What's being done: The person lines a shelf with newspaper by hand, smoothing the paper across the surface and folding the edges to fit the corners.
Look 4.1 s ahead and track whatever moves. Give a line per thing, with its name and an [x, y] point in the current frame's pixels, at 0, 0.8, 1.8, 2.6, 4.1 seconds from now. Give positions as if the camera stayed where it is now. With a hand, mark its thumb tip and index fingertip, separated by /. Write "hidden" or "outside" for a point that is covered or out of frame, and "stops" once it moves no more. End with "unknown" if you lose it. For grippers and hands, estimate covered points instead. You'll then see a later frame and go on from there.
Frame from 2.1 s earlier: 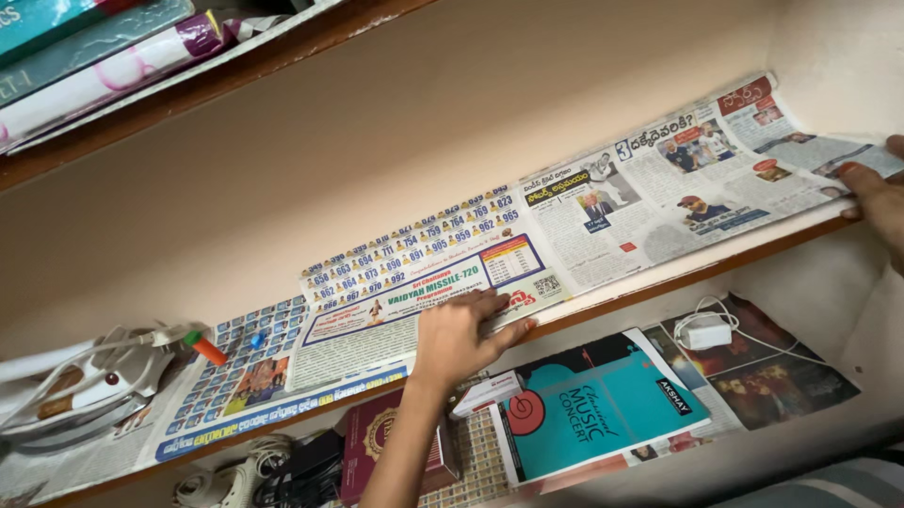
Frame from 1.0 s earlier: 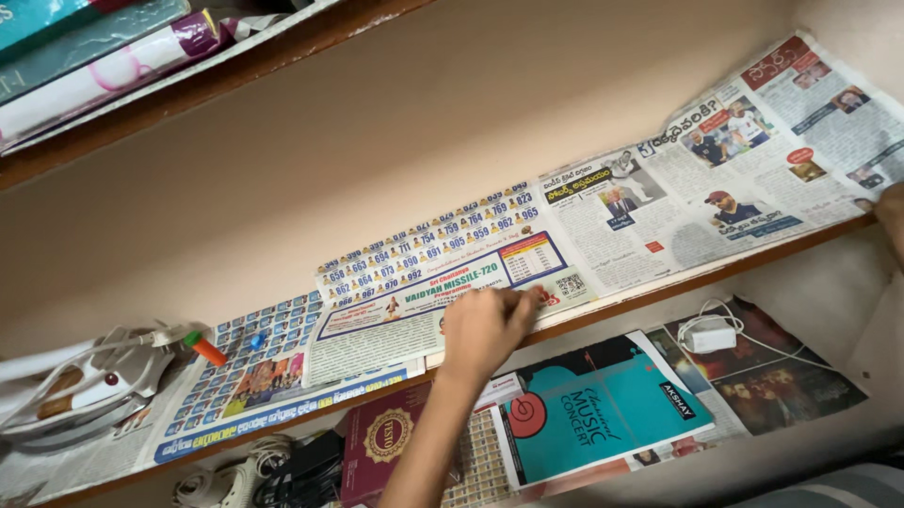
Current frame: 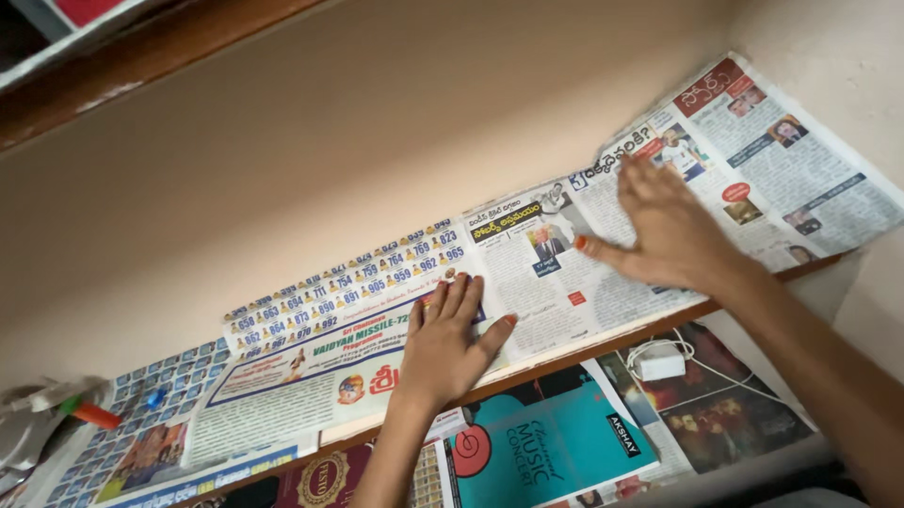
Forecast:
left hand: [511, 323]/[471, 277] [519, 323]/[477, 279] [504, 333]/[490, 310] [494, 350]/[491, 334] [439, 390]/[445, 368]
right hand: [576, 239]/[621, 164] [581, 270]/[611, 199] [575, 272]/[590, 214] [567, 338]/[581, 286] [599, 322]/[562, 305]

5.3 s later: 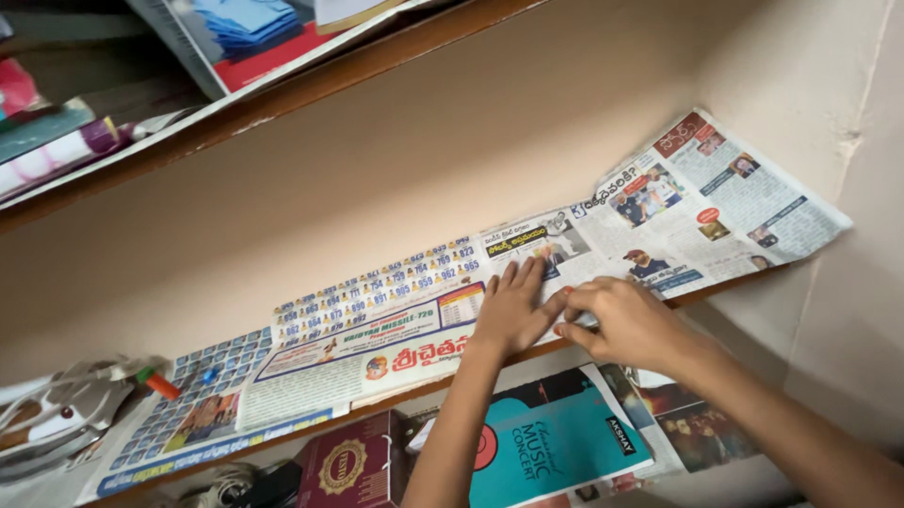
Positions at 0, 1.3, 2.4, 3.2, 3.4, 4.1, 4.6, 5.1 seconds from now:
left hand: [567, 295]/[540, 251] [567, 265]/[555, 242] [557, 254]/[534, 231] stops
right hand: [562, 330]/[567, 310] [599, 255]/[601, 210] [655, 221]/[675, 186] [710, 244]/[732, 214] [722, 249]/[748, 212] [637, 215]/[661, 175] [635, 211]/[667, 172] [655, 204]/[677, 174]

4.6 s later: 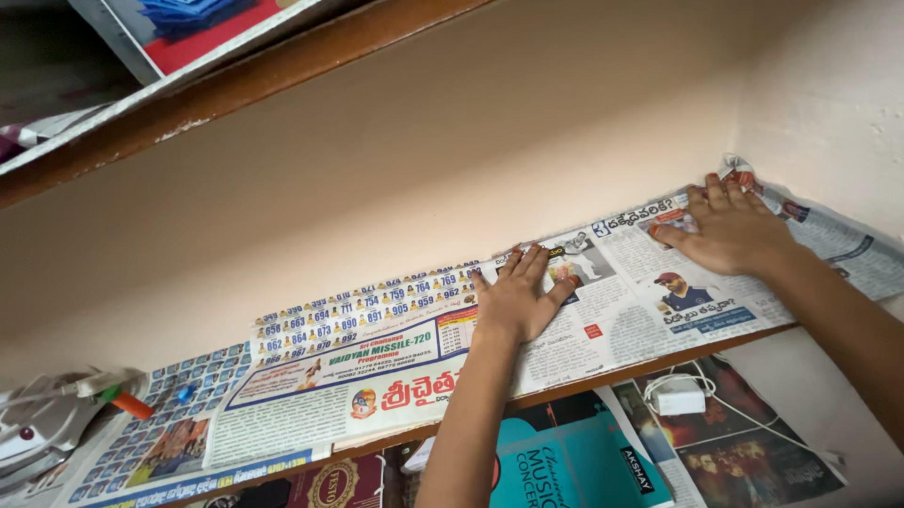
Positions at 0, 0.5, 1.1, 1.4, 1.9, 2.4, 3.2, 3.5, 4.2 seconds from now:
left hand: [571, 284]/[543, 250] [574, 283]/[542, 250] [573, 282]/[539, 250] [543, 272]/[537, 250] [520, 282]/[516, 258] [464, 306]/[454, 280] [311, 370]/[300, 339] [361, 353]/[359, 338] [361, 458]/[380, 421]
right hand: [658, 229]/[694, 185] [681, 221]/[706, 188] [671, 219]/[700, 183] [566, 279]/[575, 256] [548, 284]/[550, 251] [545, 284]/[549, 251] [542, 284]/[544, 250] [535, 288]/[544, 271] [538, 291]/[545, 277]

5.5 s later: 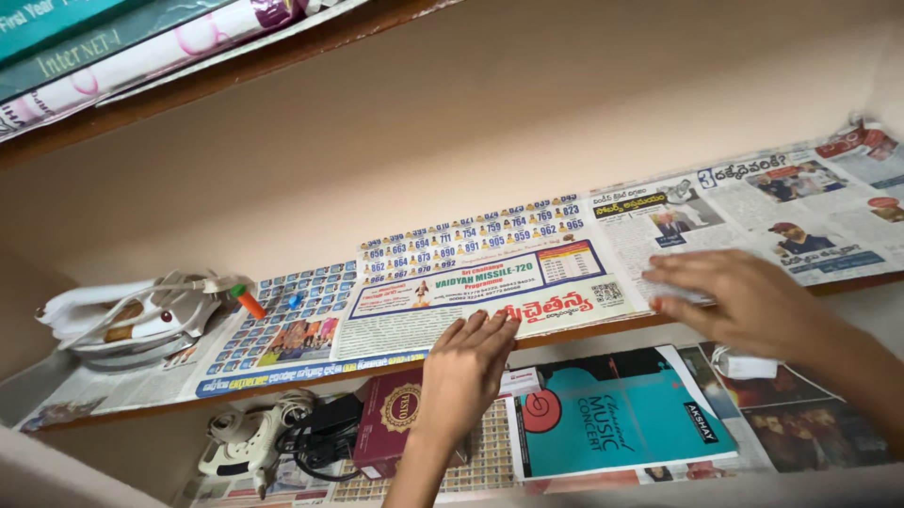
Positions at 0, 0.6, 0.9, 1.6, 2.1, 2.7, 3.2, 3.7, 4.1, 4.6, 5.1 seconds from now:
left hand: [507, 343]/[514, 320] [515, 338]/[511, 328] [510, 336]/[519, 325] [498, 348]/[513, 320] [504, 343]/[517, 330] [578, 291]/[532, 338] [601, 301]/[526, 338] [640, 333]/[687, 287] [671, 332]/[665, 318] [686, 332]/[666, 319] [708, 265]/[670, 276]
right hand: [661, 309]/[649, 277] [697, 319]/[674, 284] [897, 274]/[860, 240] outside [903, 267]/[859, 226] [900, 264]/[863, 225] [896, 274]/[870, 230] outside/[878, 235] outside/[880, 239] outside/[878, 236] [835, 244]/[846, 254]

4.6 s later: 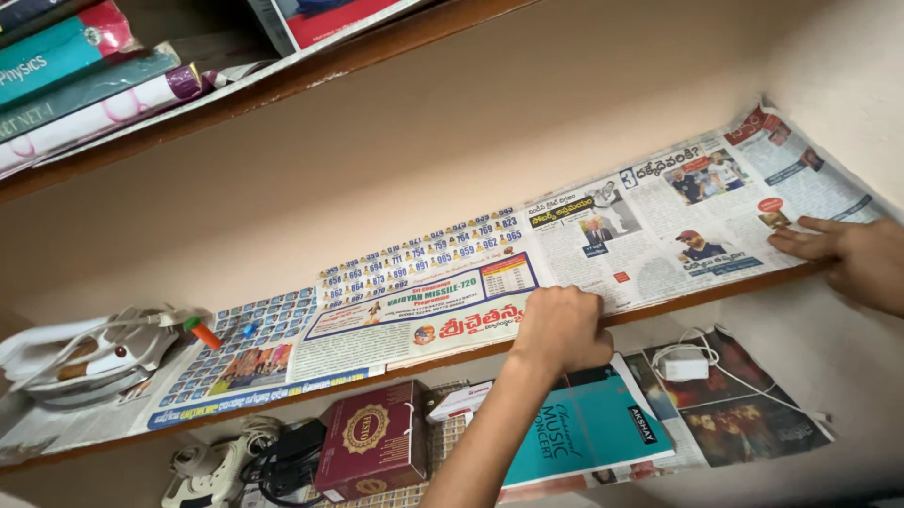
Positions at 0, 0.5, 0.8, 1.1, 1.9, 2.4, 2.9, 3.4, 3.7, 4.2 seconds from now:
left hand: [598, 337]/[583, 326] [620, 273]/[590, 285] [620, 271]/[602, 270] [633, 267]/[591, 228] [642, 266]/[598, 230] [652, 239]/[601, 220] [636, 226]/[579, 210] [631, 224]/[623, 206] [639, 230]/[616, 205] [643, 231]/[618, 203]
right hand: [840, 265]/[776, 236] [732, 246]/[748, 254] [610, 245]/[606, 226] [621, 249]/[618, 217] [692, 214]/[696, 188] [707, 209]/[686, 173] [715, 196]/[726, 170] [721, 188]/[743, 171] [716, 193]/[740, 167] [764, 231]/[776, 204]

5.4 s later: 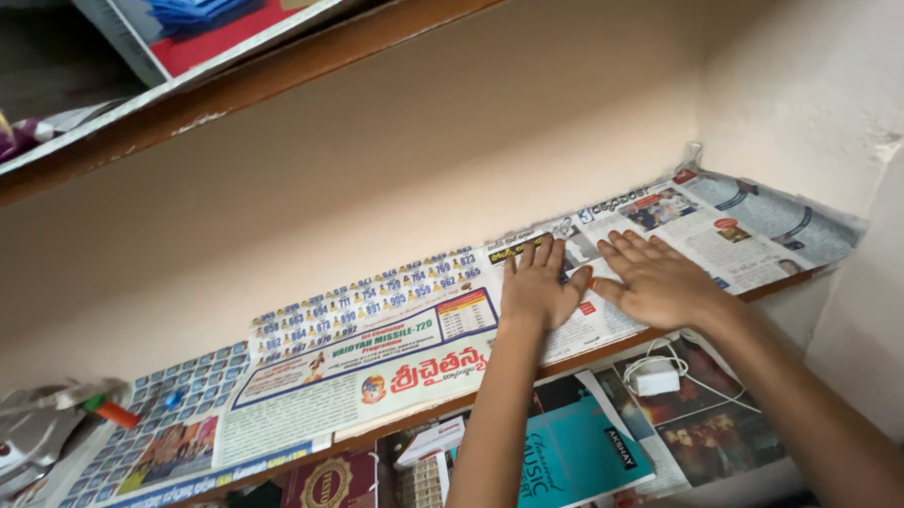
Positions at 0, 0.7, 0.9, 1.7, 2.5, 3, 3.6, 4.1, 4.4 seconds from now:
Telugu newspaper sheet with red lettering and sports photos: [504, 289] [498, 297] [494, 297] [479, 300] [477, 302] [481, 302] [477, 309] [482, 308] [487, 305]
left hand: [587, 270]/[556, 236] [525, 346]/[519, 308] [478, 363]/[480, 326] [460, 383]/[446, 339] [354, 417]/[346, 380] [286, 443]/[277, 412] [435, 393]/[430, 358] [467, 386]/[454, 354] [467, 386]/[456, 358]
right hand: [598, 282]/[607, 239] [599, 285]/[598, 246] [601, 281]/[598, 246] [444, 382]/[446, 330] [441, 386]/[452, 331] [439, 390]/[454, 332] [449, 391]/[449, 342] [482, 380]/[476, 352] [581, 354]/[560, 339]

